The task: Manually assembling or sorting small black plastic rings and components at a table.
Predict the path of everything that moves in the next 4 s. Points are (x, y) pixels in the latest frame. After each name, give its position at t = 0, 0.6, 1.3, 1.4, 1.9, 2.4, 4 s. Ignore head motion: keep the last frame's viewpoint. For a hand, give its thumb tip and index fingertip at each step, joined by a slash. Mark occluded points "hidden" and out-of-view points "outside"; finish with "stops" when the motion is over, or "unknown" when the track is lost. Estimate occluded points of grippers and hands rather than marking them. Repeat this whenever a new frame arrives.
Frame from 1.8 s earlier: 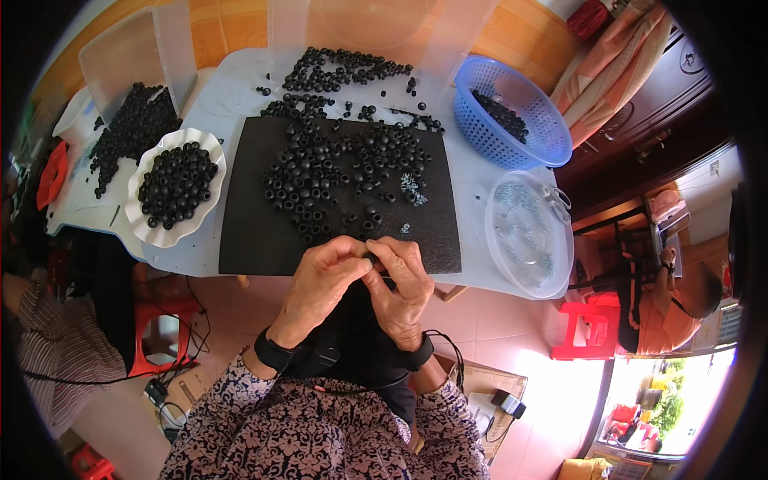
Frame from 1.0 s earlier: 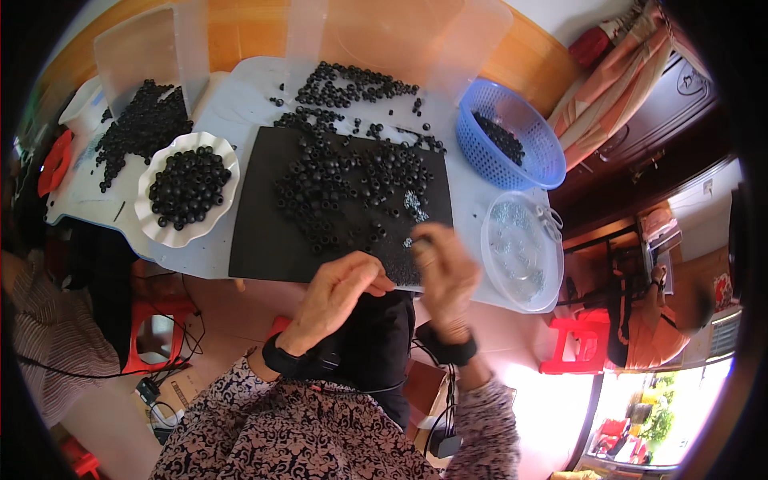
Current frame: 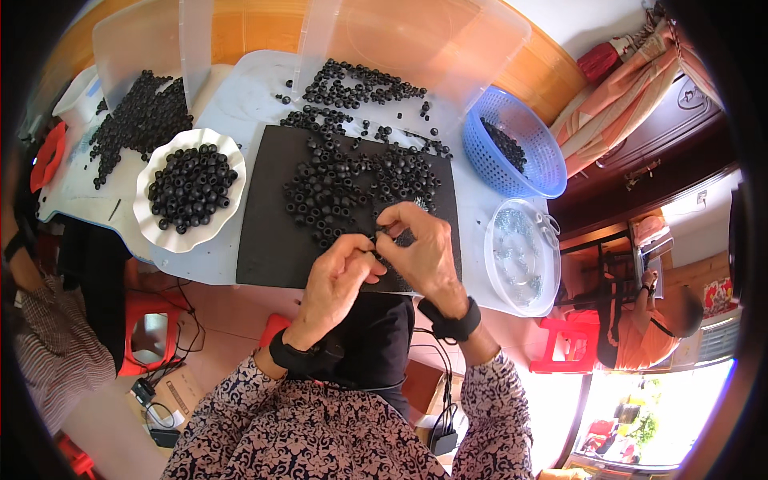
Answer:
black plastic bead: (380, 232) (378, 264) stops
left hand: (369, 259)/(375, 254) (377, 274)/(380, 261) (380, 277)/(380, 265) (381, 278)/(381, 267) (380, 277)/(381, 268) (384, 280)/(384, 268) (379, 273)/(381, 264)
right hand: (385, 235)/(387, 221) (384, 273)/(387, 262) (434, 234)/(432, 228) (435, 236)/(433, 230) (431, 237)/(428, 225) (395, 209)/(397, 204) (388, 269)/(383, 257)

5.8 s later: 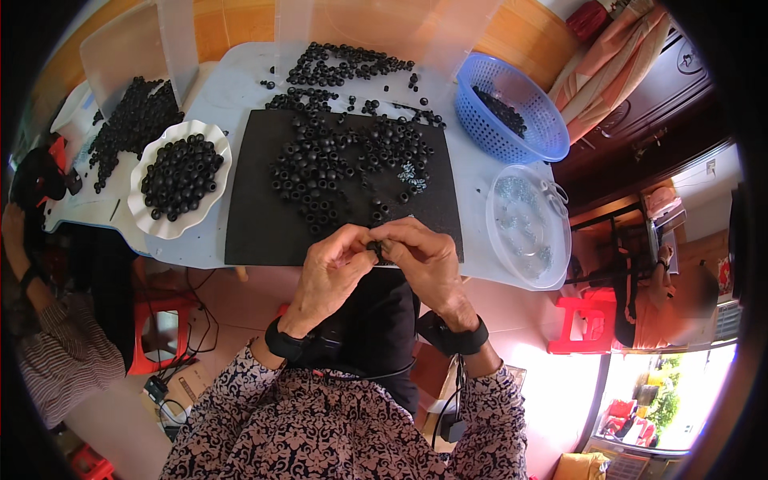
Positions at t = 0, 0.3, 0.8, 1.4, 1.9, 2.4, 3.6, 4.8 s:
left hand: (373, 256)/(376, 248) (373, 253)/(375, 246) (372, 252)/(376, 245) (373, 252)/(379, 244) (373, 250)/(378, 243) (373, 251)/(378, 249) (366, 246)/(367, 251) (357, 244)/(358, 227)
right hand: (386, 244)/(374, 229) (382, 245)/(379, 227) (382, 246)/(376, 231) (387, 249)/(375, 230) (374, 262)/(375, 227) (367, 259)/(375, 235) (389, 175)/(380, 161) (365, 233)/(365, 232)

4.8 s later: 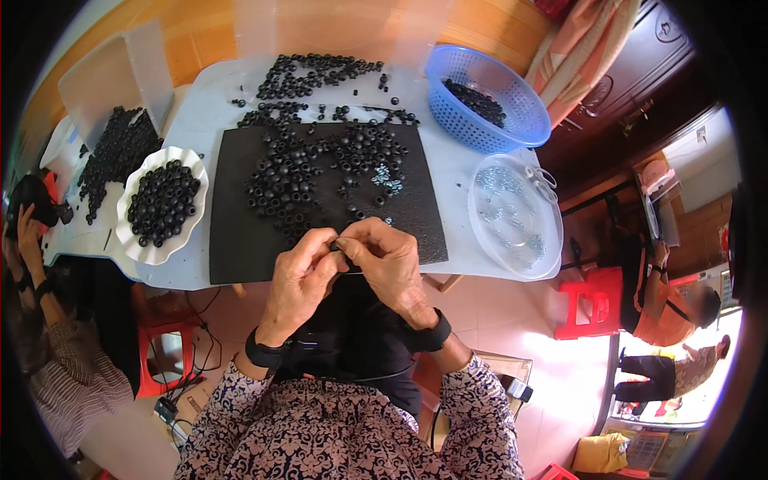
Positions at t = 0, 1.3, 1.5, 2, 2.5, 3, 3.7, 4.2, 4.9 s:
black plastic bead: (335, 246) (344, 253) (345, 254) (341, 252) (341, 253) (344, 246) (322, 238) (319, 236) (329, 234)
left hand: (336, 254)/(336, 236) (345, 261)/(344, 249) (345, 261)/(346, 249) (339, 263)/(343, 249) (345, 261)/(344, 250) (343, 257)/(346, 243) (316, 239)/(322, 230) (313, 238)/(318, 228) (322, 237)/(329, 230)
right hand: (343, 242)/(343, 241) (381, 189)/(375, 185) (380, 181)/(376, 178) (412, 184)/(410, 174) (423, 202)/(419, 202) (419, 213)/(417, 200) (395, 204)/(402, 196) (413, 203)/(412, 199) (411, 212)/(409, 205)

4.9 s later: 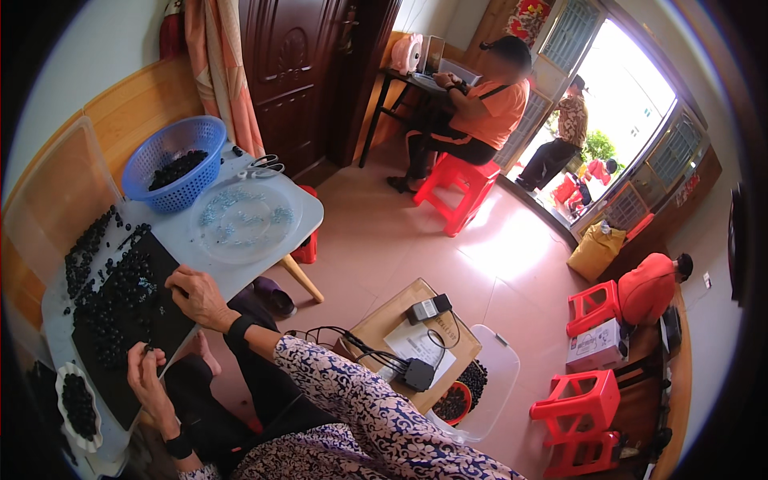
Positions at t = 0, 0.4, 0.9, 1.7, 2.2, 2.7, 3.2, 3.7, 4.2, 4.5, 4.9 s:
black plastic bead: (149, 348) (150, 354) (150, 356) (161, 342) (160, 348) (160, 347) (168, 351) stops
left hand: (146, 353)/(148, 345) (147, 357)/(149, 349) (148, 361)/(148, 351) (166, 352)/(162, 342) (164, 353)/(163, 345) (162, 352)/(159, 343) (170, 359)/(169, 350) stops
right hand: (176, 289)/(172, 287) (176, 300)/(173, 295) (166, 325)/(162, 319) (168, 332)/(162, 330) (166, 340)/(161, 336) (167, 343)/(160, 339) (153, 314)/(148, 311) (123, 322)/(117, 321) (140, 329)/(132, 325) (145, 327)/(137, 326) (135, 319)/(129, 316)

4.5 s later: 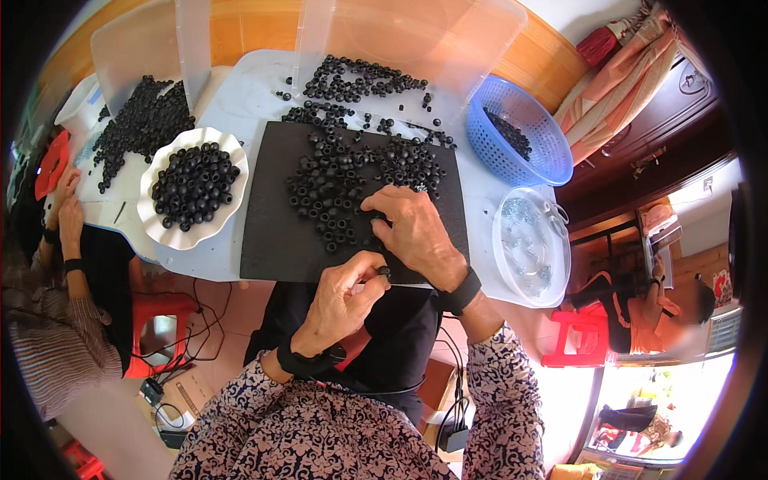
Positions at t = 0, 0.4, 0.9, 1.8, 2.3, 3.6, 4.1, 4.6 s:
small black plastic plunger: (364, 209) (383, 206) (388, 265) (388, 264) (385, 267) (383, 265) (384, 262) (390, 260)
left hand: (381, 282)/(383, 270) (380, 281)/(382, 270) (374, 272)/(378, 266) (376, 274)/(380, 267) (373, 275)/(379, 266) (377, 270)/(381, 263) (376, 271)/(383, 262) (383, 266)/(390, 257)
right hand: (380, 222)/(371, 211) (390, 214)/(385, 203) (394, 266)/(384, 256) (394, 267)/(389, 255) (392, 268)/(382, 257) (388, 264)/(378, 253) (390, 265)/(385, 250) (387, 274)/(387, 247)

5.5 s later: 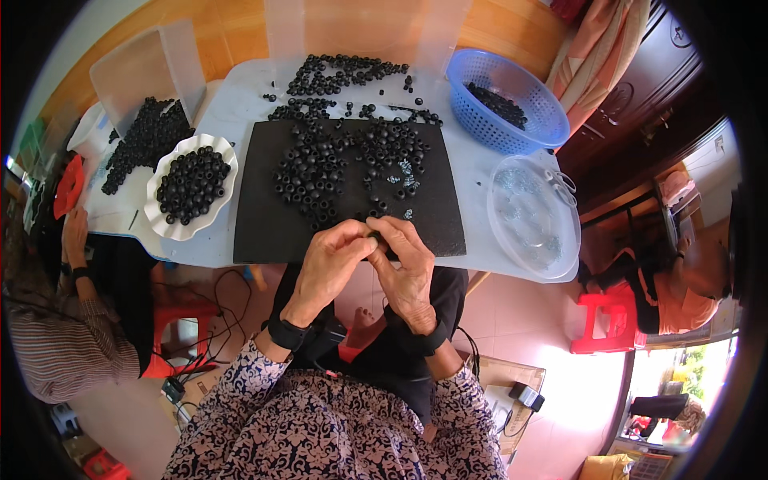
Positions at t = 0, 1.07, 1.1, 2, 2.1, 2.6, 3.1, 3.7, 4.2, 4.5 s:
black plastic bead: hidden (378, 198) (378, 198) (370, 237) (371, 238) stops
left hand: (368, 239)/(375, 240) (374, 252)/(381, 250) (374, 251)/(381, 249) (369, 249)/(370, 231) (371, 249)/(371, 234) (368, 247)/(371, 238) (375, 252)/(374, 240) stops
right hand: (367, 247)/(373, 221) (379, 200)/(380, 188) (378, 198)/(378, 187) (381, 243)/(379, 232) (382, 243)/(379, 232) (416, 220)/(414, 208) (425, 211)/(425, 205) (408, 217)/(408, 205) (438, 201)/(429, 197) (432, 190)/(429, 180)

